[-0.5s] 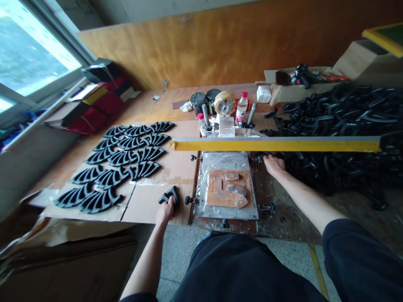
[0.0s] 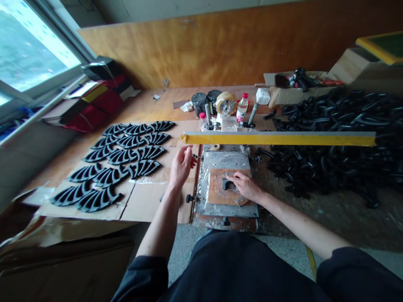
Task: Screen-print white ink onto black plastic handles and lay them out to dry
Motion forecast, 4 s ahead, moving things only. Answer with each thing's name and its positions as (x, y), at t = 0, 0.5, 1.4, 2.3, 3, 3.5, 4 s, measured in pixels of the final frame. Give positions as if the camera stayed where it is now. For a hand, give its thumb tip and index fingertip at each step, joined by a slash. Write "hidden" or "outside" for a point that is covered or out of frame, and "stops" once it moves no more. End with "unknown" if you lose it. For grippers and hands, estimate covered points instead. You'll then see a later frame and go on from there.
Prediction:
screen-printing frame: (271, 138) (242, 184) (238, 183) (269, 144) (269, 144) (273, 139) (242, 183)
clear squeegee: (229, 124) (229, 124) (228, 186) (229, 127) stops
black plastic handle: (229, 183) hidden hidden (232, 181) (163, 202) stops
black plastic handle: hidden hidden hidden hidden (271, 155) (228, 181) hidden
left hand: (190, 151)/(194, 152) (205, 182)/(207, 177) (211, 190)/(208, 182) (212, 163)/(220, 166) (169, 200)/(170, 212) (185, 148)/(191, 149) (204, 181)/(207, 176)

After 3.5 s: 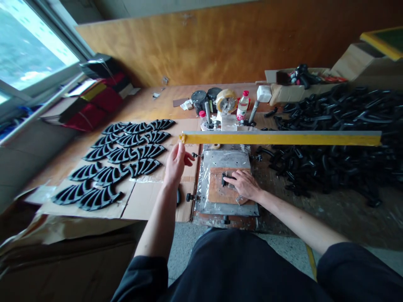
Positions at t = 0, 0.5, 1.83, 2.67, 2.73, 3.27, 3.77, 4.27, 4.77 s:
screen-printing frame: (274, 138) (242, 182) (241, 182) (264, 141) (264, 141) (264, 141) (277, 137) (242, 183) (239, 182)
clear squeegee: (229, 123) (229, 123) (227, 154) (227, 125) (227, 125) (227, 125) (227, 125) (227, 125) (232, 186)
black plastic handle: (228, 180) hidden hidden (204, 197) (190, 200) (159, 205) stops
black plastic handle: hidden hidden hidden hidden hidden (270, 152) (227, 179) hidden hidden
left hand: (184, 147)/(191, 148) (204, 180)/(207, 175) (206, 181)/(206, 175) (206, 193)/(212, 196) (189, 197)/(196, 198) (166, 201)/(169, 214) (187, 144)/(196, 147) (208, 181)/(207, 174) (211, 186)/(208, 179)

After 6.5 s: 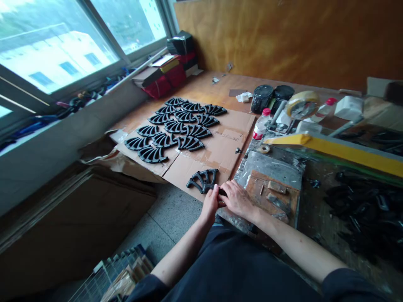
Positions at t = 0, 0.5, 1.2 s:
black plastic handle: (207, 178) (199, 175) (200, 170)
black plastic handle: (200, 180) (192, 177) (193, 171)
black plastic handle: (195, 185) (184, 180) (184, 172)
black plastic handle: (222, 192) (212, 174) (212, 175)
left hand: (217, 184)/(222, 190) (191, 179)/(194, 191) (208, 185)/(205, 175)
right hand: (220, 193)/(222, 192) (205, 183)/(210, 177) (208, 182)/(209, 177)

